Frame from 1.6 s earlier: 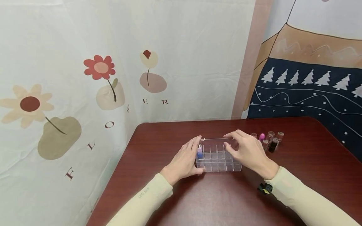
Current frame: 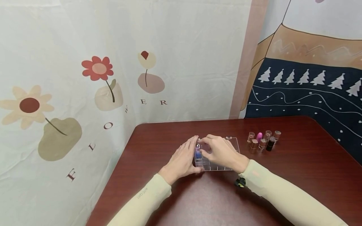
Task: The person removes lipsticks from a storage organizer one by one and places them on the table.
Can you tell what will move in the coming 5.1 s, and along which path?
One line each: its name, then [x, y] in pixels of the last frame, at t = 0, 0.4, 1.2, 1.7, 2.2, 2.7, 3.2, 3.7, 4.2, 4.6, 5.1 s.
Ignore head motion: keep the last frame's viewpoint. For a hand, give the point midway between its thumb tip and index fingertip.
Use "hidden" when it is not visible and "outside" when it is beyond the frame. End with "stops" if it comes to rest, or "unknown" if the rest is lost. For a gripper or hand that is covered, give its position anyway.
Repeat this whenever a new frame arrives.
blue and pink gradient lipstick: [199, 152] [199, 152] [199, 152] [199, 152] [199, 152] [198, 152] [198, 150] [199, 148] [198, 146] [200, 145] [207, 145]
right hand: [195, 147] [195, 148] [194, 148] [194, 147] [194, 147] [194, 147] [194, 147] [194, 144] [193, 143] [196, 142] [204, 142]

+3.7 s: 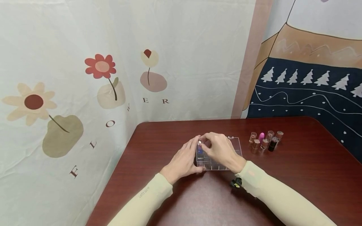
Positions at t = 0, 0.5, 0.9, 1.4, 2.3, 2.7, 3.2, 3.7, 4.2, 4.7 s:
blue and pink gradient lipstick: [200, 148] [200, 146] [202, 144] [209, 144] [230, 140] [241, 138] [254, 135] [270, 132] [283, 131] [286, 134]
right hand: [195, 144] [195, 142] [197, 142] [206, 142] [228, 136] [240, 134] [253, 132] [270, 127] [285, 126] [288, 129]

